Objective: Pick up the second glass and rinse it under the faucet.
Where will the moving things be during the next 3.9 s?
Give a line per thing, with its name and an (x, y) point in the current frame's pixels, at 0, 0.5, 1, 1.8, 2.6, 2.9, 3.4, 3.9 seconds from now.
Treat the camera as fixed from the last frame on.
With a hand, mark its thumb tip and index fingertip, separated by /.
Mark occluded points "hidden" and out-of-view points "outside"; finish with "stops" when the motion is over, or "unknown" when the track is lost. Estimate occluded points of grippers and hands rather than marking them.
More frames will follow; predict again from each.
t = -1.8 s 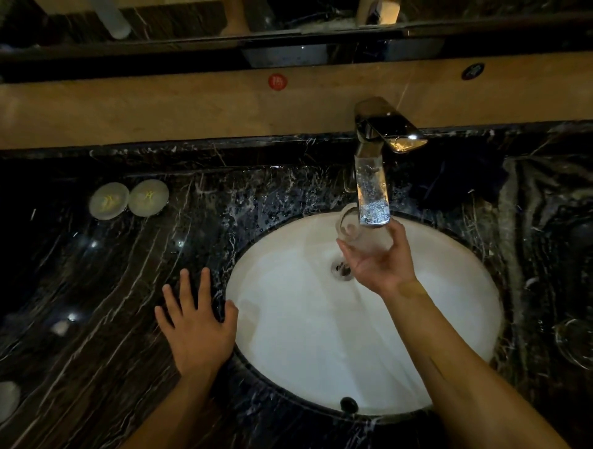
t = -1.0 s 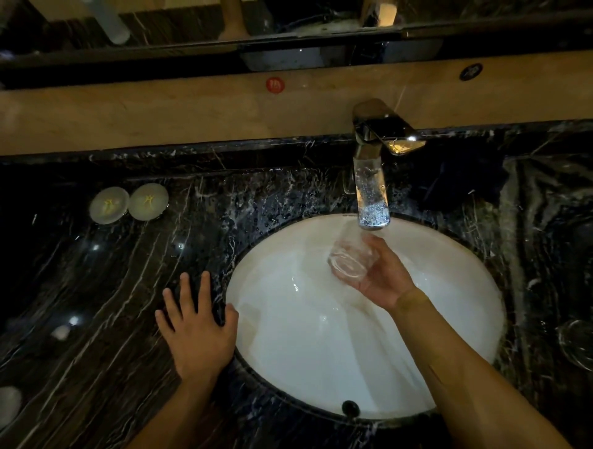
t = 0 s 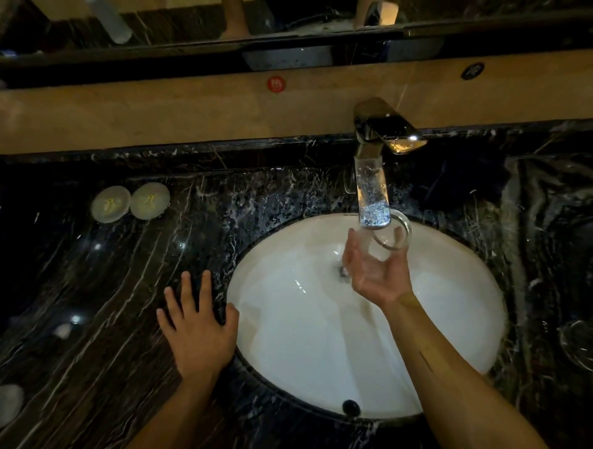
clear drinking glass: (385, 235) (341, 251) (378, 231) (367, 261) (363, 245) (363, 248) (354, 254) (345, 252)
right hand: (396, 228)/(348, 232) (338, 240)/(338, 234) (392, 216)/(357, 222) (344, 271)/(360, 235) (339, 258)/(361, 219) (340, 258)/(362, 222) (336, 260)/(360, 224) (350, 228)/(345, 234)

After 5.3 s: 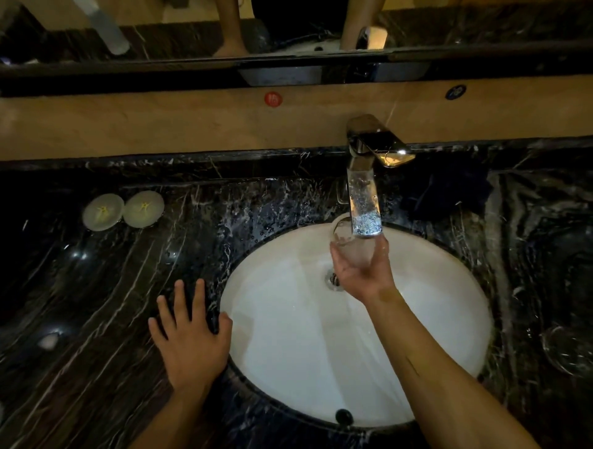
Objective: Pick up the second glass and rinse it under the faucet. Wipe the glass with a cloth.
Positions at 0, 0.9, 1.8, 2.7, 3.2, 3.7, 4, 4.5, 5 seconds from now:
clear drinking glass: (355, 241) (380, 341) (447, 321) outside outside outside stops
clear drinking glass: (566, 350) (566, 350) (566, 350) (566, 350) (566, 350) (566, 350) (586, 347) (583, 347) outside
dark navy cloth: (448, 191) (448, 191) (448, 191) (448, 191) (448, 191) (448, 191) (448, 191) (454, 180) (532, 174)
left hand: (222, 315)/(198, 285) (228, 310)/(197, 283) (405, 227)/(408, 159) (585, 439)/(544, 364) (579, 440)/(537, 364) (539, 390)/(519, 376) (486, 223)/(470, 206) (472, 179)/(468, 161) (541, 155)/(548, 135)
right hand: (368, 225)/(342, 235) (356, 313)/(366, 332) (435, 338)/(464, 286) outside outside outside (575, 379)/outside (574, 376)/outside outside

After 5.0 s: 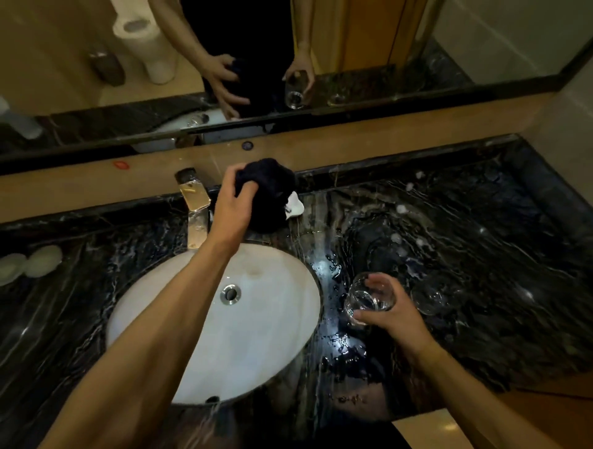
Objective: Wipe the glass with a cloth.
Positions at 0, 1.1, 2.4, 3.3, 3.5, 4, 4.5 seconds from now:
clear drinking glass: (369, 298) (371, 307) (373, 283) (375, 275) (380, 286) (375, 277) (380, 280)
dark navy cloth: (266, 193) (375, 325) (383, 289) (386, 276) (389, 291) (384, 278) (383, 290)
left hand: (255, 182)/(256, 170) (376, 354)/(381, 310) (408, 307)/(396, 266) (406, 301)/(401, 259) (391, 306)/(406, 292) (404, 303)/(400, 267) (377, 309)/(396, 278)
right hand: (350, 317)/(366, 279) (380, 341)/(355, 287) (403, 246)/(386, 252) (400, 241)/(387, 247) (374, 261)/(375, 274) (403, 251)/(383, 251) (392, 245)/(375, 253)

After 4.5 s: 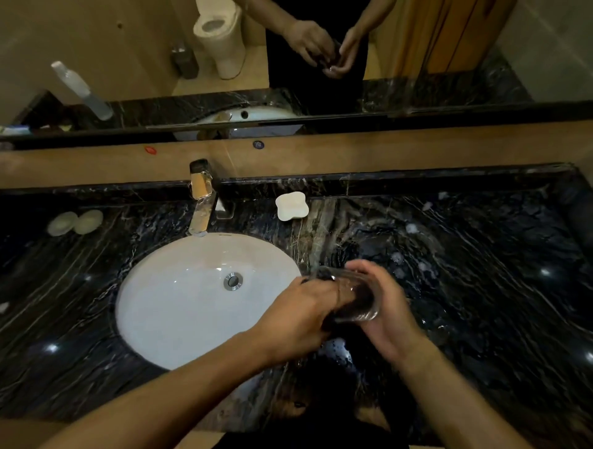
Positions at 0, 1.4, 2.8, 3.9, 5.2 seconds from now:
clear drinking glass: (347, 295) (353, 313) (350, 301) (349, 315) (339, 309)
dark navy cloth: (343, 305) (347, 319) (344, 315) (338, 320) (330, 313)
left hand: (331, 322)/(357, 296) (344, 338)/(365, 320) (338, 327)/(357, 294) (336, 333)/(358, 322) (339, 334)/(350, 302)
right hand: (358, 262)/(342, 267) (350, 277)/(335, 291) (352, 263)/(334, 281) (340, 282)/(338, 304) (346, 274)/(338, 278)

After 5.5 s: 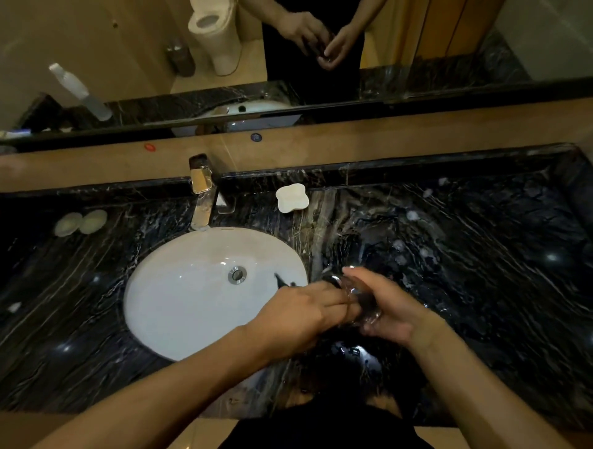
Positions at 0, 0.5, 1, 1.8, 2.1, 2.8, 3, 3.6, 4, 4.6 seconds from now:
clear drinking glass: (352, 298) (354, 295) (342, 298) (355, 271) (351, 279) (355, 262) (355, 266) (346, 276) (340, 264) (341, 270)
dark navy cloth: (341, 313) (343, 309) (340, 314) (347, 272) (335, 256) (335, 259) (352, 268) (320, 261) (347, 295) (315, 261)
left hand: (332, 320)/(359, 308) (335, 319)/(361, 304) (333, 326)/(346, 312) (364, 286)/(358, 250) (343, 255)/(346, 231) (340, 255)/(344, 227) (361, 274)/(365, 248) (321, 229)/(326, 218) (359, 297)/(361, 278) (310, 228)/(317, 213)
right hand: (338, 270)/(335, 293) (342, 269)/(334, 290) (345, 334)/(324, 276) (357, 247)/(353, 240) (351, 246)/(334, 243) (359, 220)/(341, 233) (368, 232)/(330, 248) (348, 241)/(318, 246) (353, 245)/(330, 241) (346, 246)/(324, 236)

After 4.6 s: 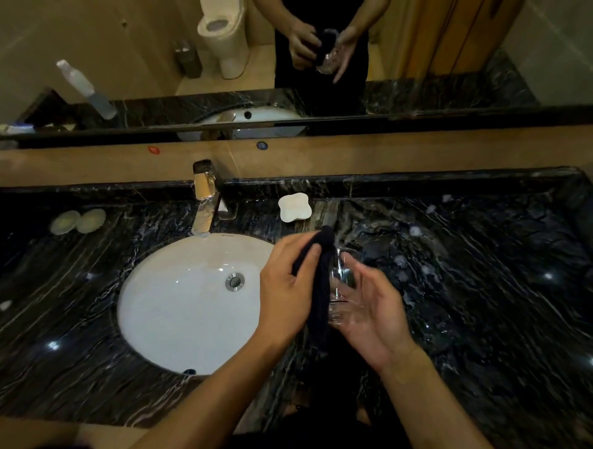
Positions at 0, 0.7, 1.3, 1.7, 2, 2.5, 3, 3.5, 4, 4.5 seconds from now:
clear drinking glass: (344, 288) (342, 291) (344, 290) (331, 302) (341, 294) (341, 293) (347, 290) (337, 289) (354, 283) (347, 284)
dark navy cloth: (318, 278) (314, 278) (333, 307) (320, 278) (329, 276) (324, 296) (336, 293) (322, 284) (333, 294) (340, 286)
left hand: (315, 244)/(322, 229) (310, 244)/(321, 228) (348, 321)/(348, 292) (312, 246)/(316, 230) (331, 265)/(334, 240) (315, 270)/(319, 247) (327, 286)/(338, 262) (312, 255)/(320, 234) (330, 293)/(340, 263) (337, 271)/(340, 240)
right hand: (350, 263)/(328, 252) (345, 260)/(308, 265) (358, 252)/(334, 271) (351, 268)/(312, 271) (346, 253)/(314, 259) (355, 257)/(310, 269) (352, 254)/(320, 266) (357, 261)/(319, 270) (361, 243)/(336, 256) (347, 253)/(320, 261)

